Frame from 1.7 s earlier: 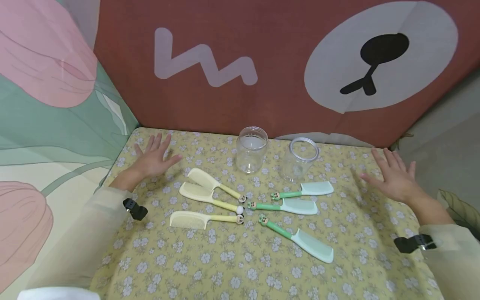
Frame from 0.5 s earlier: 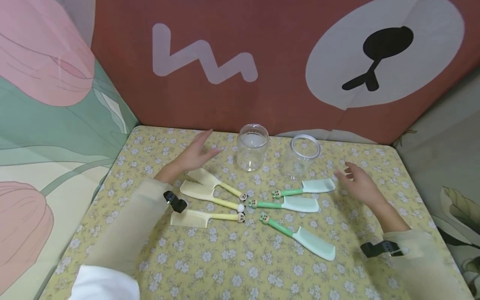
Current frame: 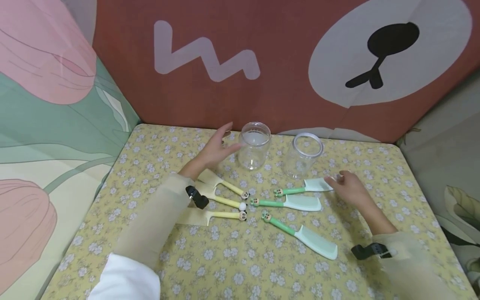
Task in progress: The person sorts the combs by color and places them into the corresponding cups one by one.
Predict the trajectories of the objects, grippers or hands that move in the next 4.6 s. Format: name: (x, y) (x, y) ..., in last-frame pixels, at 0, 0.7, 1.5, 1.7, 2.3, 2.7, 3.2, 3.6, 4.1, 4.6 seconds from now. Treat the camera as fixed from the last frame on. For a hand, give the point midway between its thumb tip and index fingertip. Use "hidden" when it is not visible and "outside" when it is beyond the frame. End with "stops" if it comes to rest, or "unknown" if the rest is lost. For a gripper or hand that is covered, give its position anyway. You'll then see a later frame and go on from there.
mint green comb with green handle: (307, 187) (308, 188) (310, 192) (311, 190) (313, 180) (313, 178) (319, 173) (317, 159) (312, 136) (295, 109)
left hand: (239, 133) (253, 137) stops
right hand: (335, 175) (329, 181) (335, 188) (334, 182) (341, 172) (342, 169) (349, 157) (347, 138) (342, 107) (321, 76)

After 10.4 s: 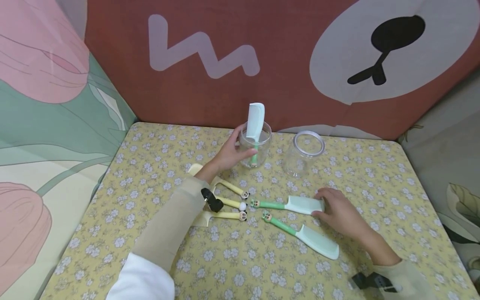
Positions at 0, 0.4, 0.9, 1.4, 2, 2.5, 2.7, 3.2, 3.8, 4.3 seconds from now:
mint green comb with green handle: (289, 205) (292, 206) (305, 195) (304, 191) (308, 189) (318, 182) (323, 177) (332, 164) (329, 141) (316, 119)
right hand: (317, 207) (320, 206) (332, 185) (333, 179) (335, 170) (344, 158) (348, 151) (356, 131) (352, 103) (336, 78)

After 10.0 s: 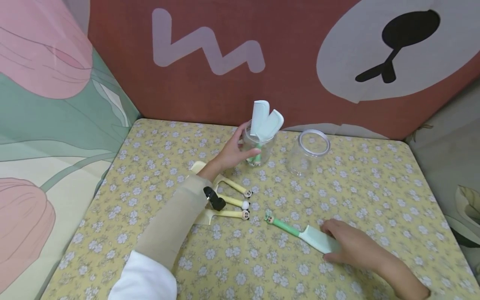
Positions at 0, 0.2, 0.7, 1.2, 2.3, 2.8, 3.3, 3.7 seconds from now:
mint green comb with green handle: (306, 235) (306, 232) (311, 220) (309, 208) (323, 179) (331, 143) (318, 108) (297, 98)
right hand: (322, 247) (325, 244) (338, 217) (335, 194) (350, 158) (362, 113) (351, 74) (322, 63)

